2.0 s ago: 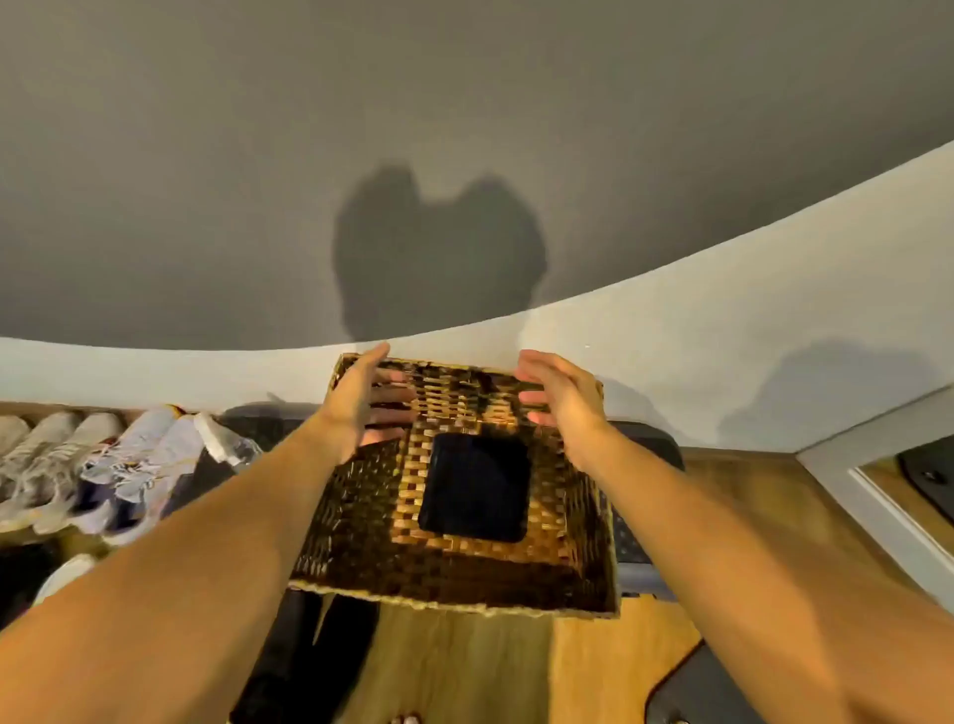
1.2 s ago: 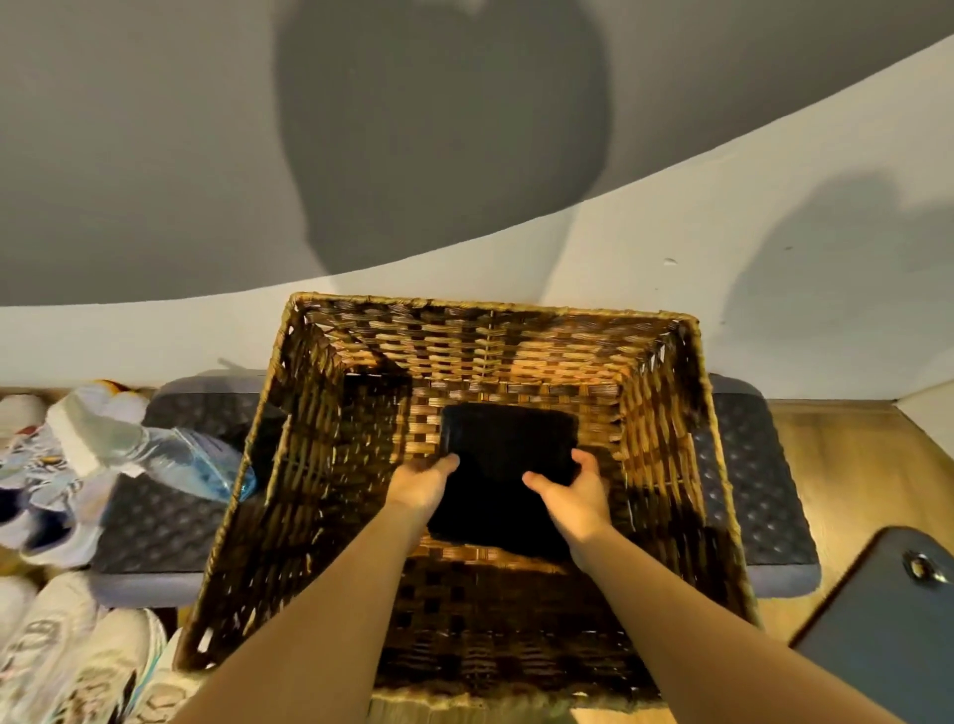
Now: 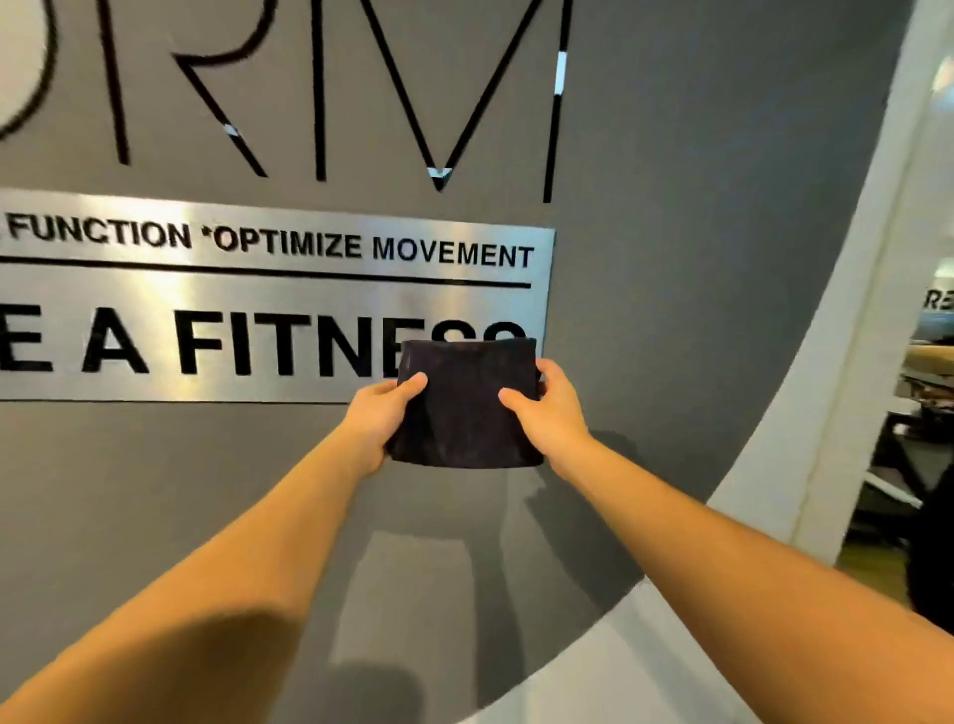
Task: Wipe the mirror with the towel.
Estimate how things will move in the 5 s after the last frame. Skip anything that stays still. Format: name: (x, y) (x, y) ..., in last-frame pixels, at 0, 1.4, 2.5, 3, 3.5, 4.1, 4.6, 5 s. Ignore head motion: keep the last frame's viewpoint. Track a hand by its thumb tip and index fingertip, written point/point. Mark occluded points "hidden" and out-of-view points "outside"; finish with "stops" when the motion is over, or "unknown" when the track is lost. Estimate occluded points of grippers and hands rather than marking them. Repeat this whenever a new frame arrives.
black folded towel: (467, 403) outside outside outside outside outside outside outside
left hand: (426, 377)/(431, 387) outside outside outside outside outside outside outside
right hand: (505, 390)/(516, 370) outside outside outside outside outside outside outside

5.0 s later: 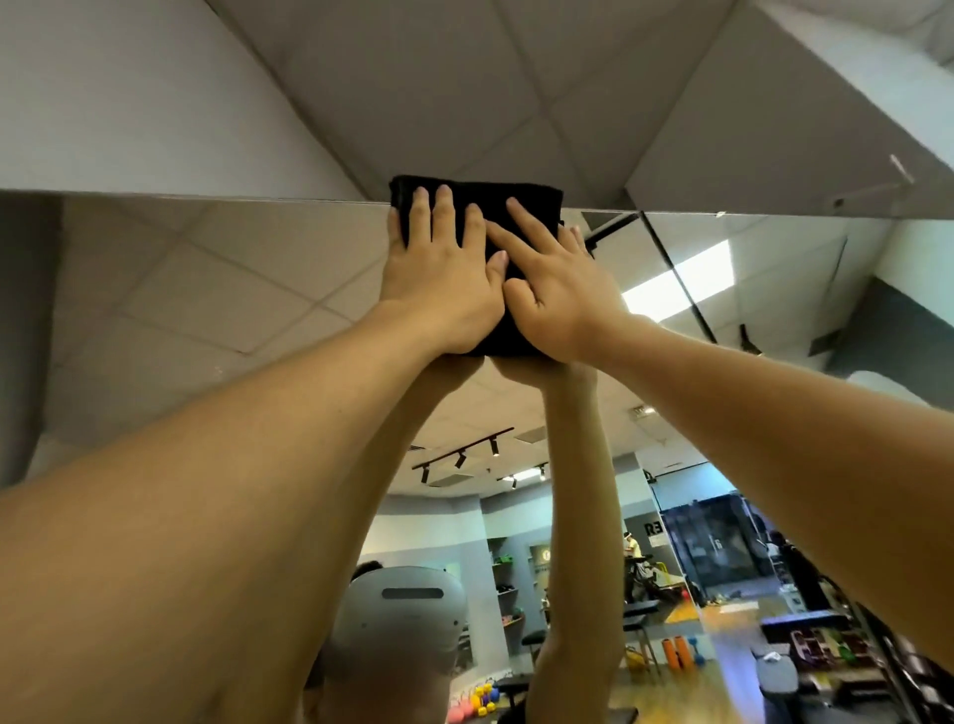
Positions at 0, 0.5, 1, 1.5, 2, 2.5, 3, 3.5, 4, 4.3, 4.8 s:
black folded towel: (480, 264) (629, 262) (639, 286) (663, 337) (556, 346) (293, 364) outside outside outside outside outside
left hand: (497, 251)/(468, 200) (646, 249)/(615, 203) (653, 295)/(611, 240) (682, 373)/(633, 304) (551, 381)/(514, 305) (247, 415)/(228, 321) outside outside outside outside outside
right hand: (509, 277)/(485, 218) (660, 271)/(630, 222) (669, 308)/(639, 258) (698, 385)/(661, 322) (564, 387)/(545, 314) (257, 424)/(274, 327) outside outside outside outside outside

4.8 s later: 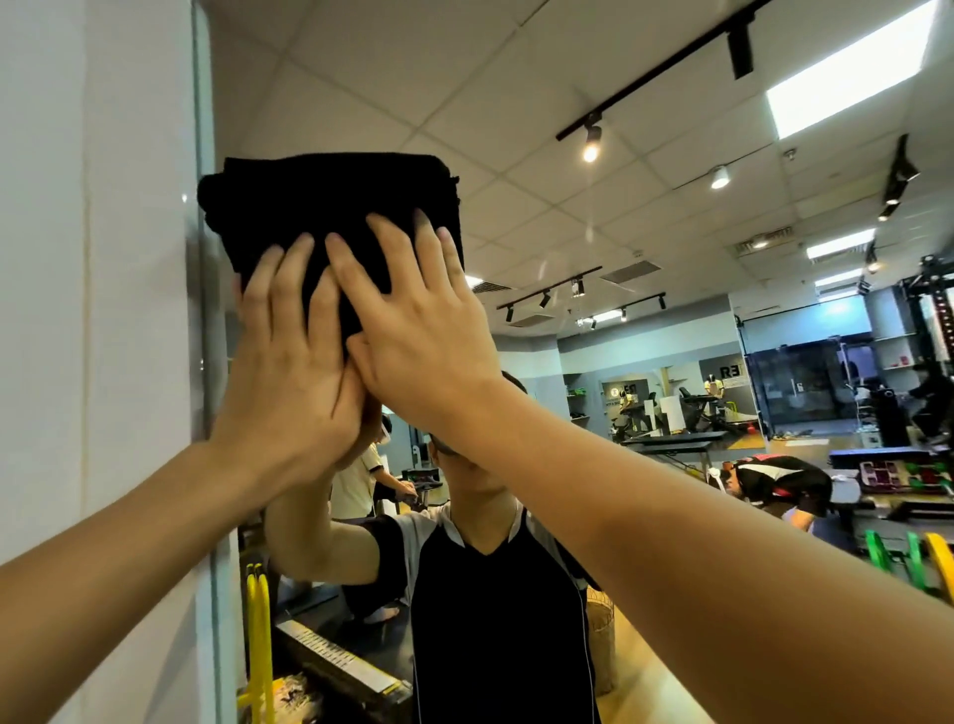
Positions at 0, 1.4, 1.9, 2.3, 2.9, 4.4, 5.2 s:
black folded towel: (337, 261) (893, 178) outside outside (573, 214) (292, 347) (288, 391)
left hand: (354, 341)/(317, 256) (936, 251)/(894, 173) outside (943, 258)/(904, 195) (546, 304)/(520, 235) (253, 431)/(246, 387) (267, 492)/(257, 387)
right hand: (361, 320)/(351, 236) (910, 225)/(910, 153) outside (943, 232)/(920, 165) (555, 274)/(539, 198) (273, 441)/(281, 341) (289, 481)/(294, 363)

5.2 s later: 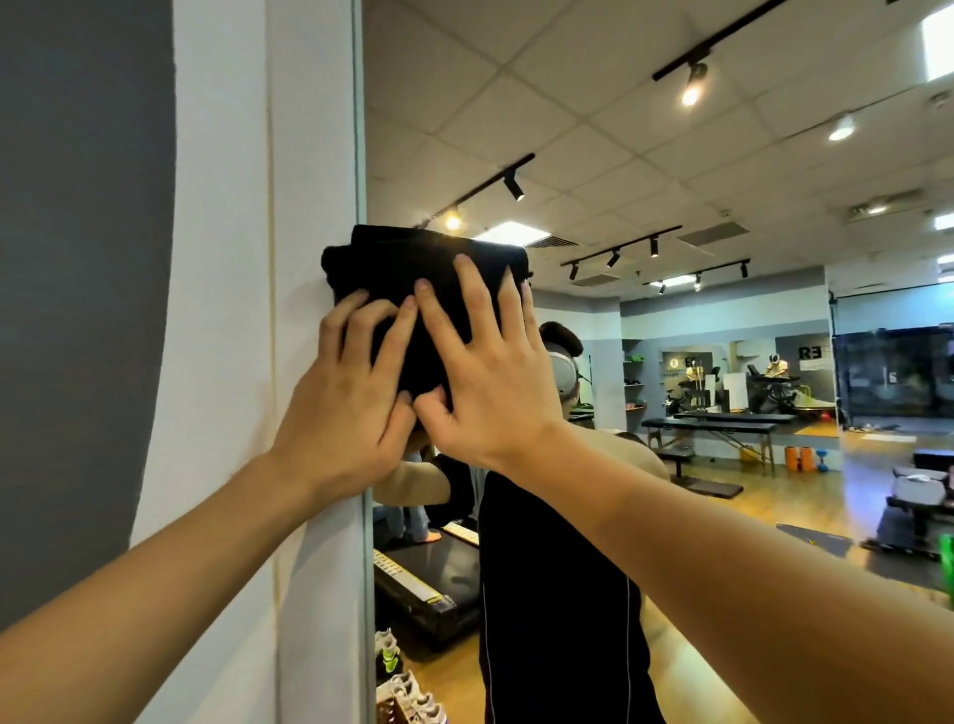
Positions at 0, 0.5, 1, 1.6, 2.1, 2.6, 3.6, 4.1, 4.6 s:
black folded towel: (428, 311) (459, 315) (703, 281) outside outside outside (432, 278) (433, 403) (495, 425)
left hand: (408, 392)/(402, 305) (472, 379)/(457, 299) (717, 358)/(694, 267) outside outside outside (418, 342)/(403, 276) (431, 483)/(412, 412) (504, 505)/(488, 424)
right hand: (426, 384)/(433, 288) (475, 375)/(481, 286) (719, 335)/(724, 249) outside outside outside (411, 340)/(430, 252) (426, 486)/(433, 389) (512, 486)/(511, 406)

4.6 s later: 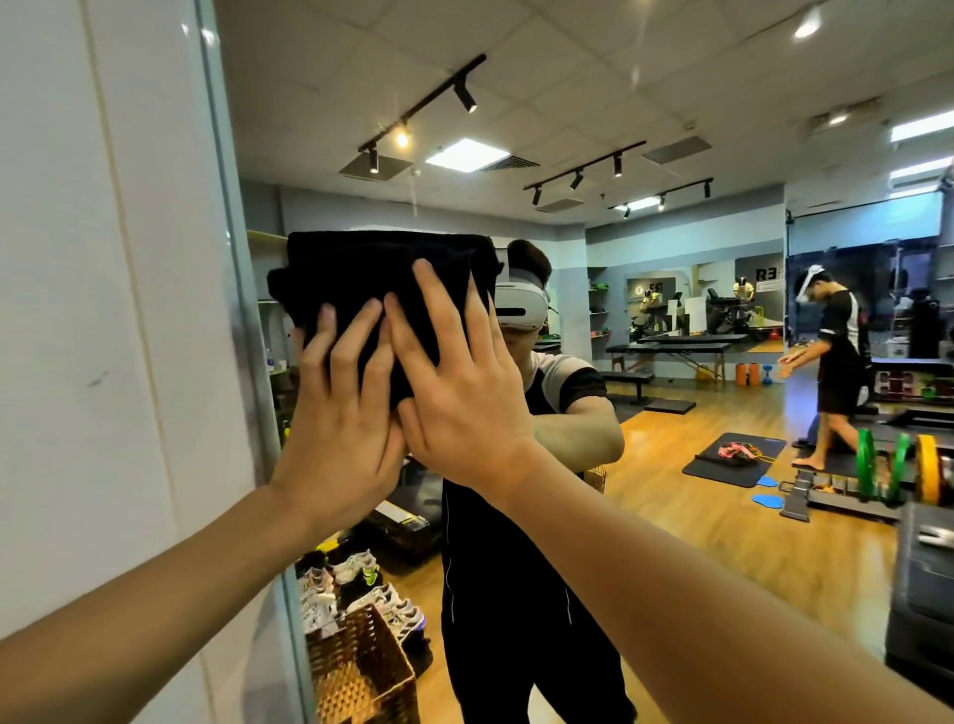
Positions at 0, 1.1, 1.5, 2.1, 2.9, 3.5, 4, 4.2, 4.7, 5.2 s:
black folded towel: (388, 316) outside outside (777, 244) (319, 267) (343, 449) (355, 533) (359, 527) (361, 534) (362, 527)
left hand: (401, 397)/(381, 316) outside outside (729, 335)/(717, 253) (307, 357)/(292, 283) (347, 551)/(333, 470) (370, 621)/(346, 524) (368, 620)/(347, 531) (343, 571)/(327, 532) (344, 556)/(332, 490)
right hand: (409, 377)/(403, 295) outside outside (731, 320)/(744, 222) (307, 355)/(306, 245) (348, 547)/(346, 447) (358, 598)/(353, 508) (356, 590)/(351, 502) (354, 611)/(347, 526) (358, 577)/(354, 513)

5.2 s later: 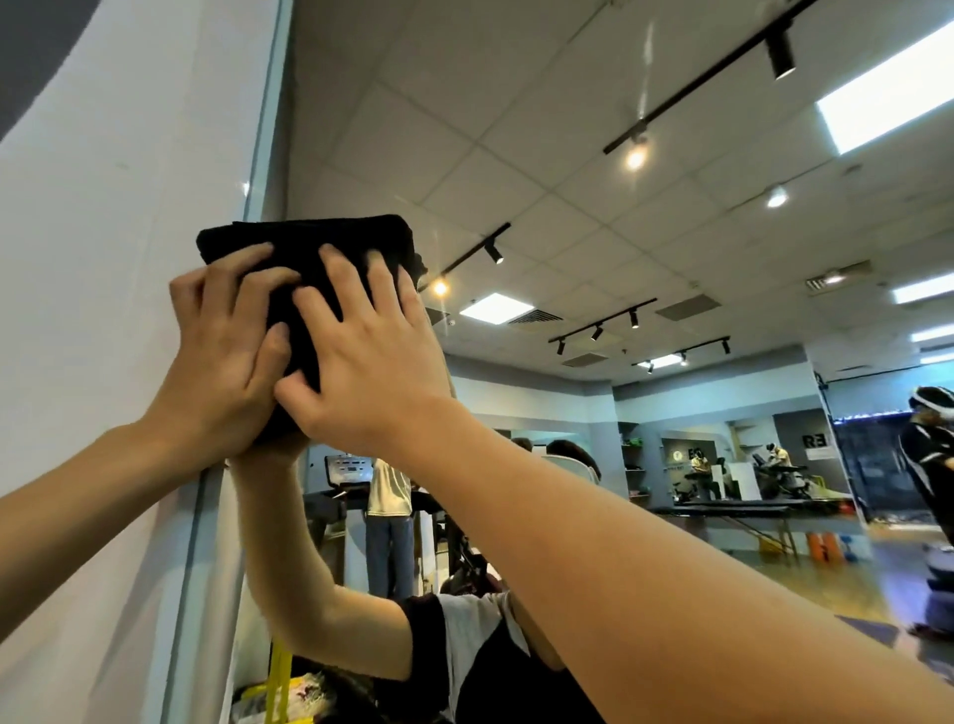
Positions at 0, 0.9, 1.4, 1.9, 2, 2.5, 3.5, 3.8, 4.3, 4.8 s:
black folded towel: (310, 313) (666, 272) outside outside outside outside (467, 411) (301, 422) (292, 504) (345, 617)
left hand: (282, 317)/(288, 275) (690, 283)/(659, 233) outside outside outside outside (404, 481)/(394, 408) (238, 479)/(237, 418) (233, 609)/(239, 533) (328, 718)/(322, 639)
right hand: (294, 371)/(306, 303) (716, 319)/(686, 249) outside outside outside outside (413, 516)/(424, 419) (240, 519)/(266, 434) (238, 667)/(270, 546) outside/(349, 638)

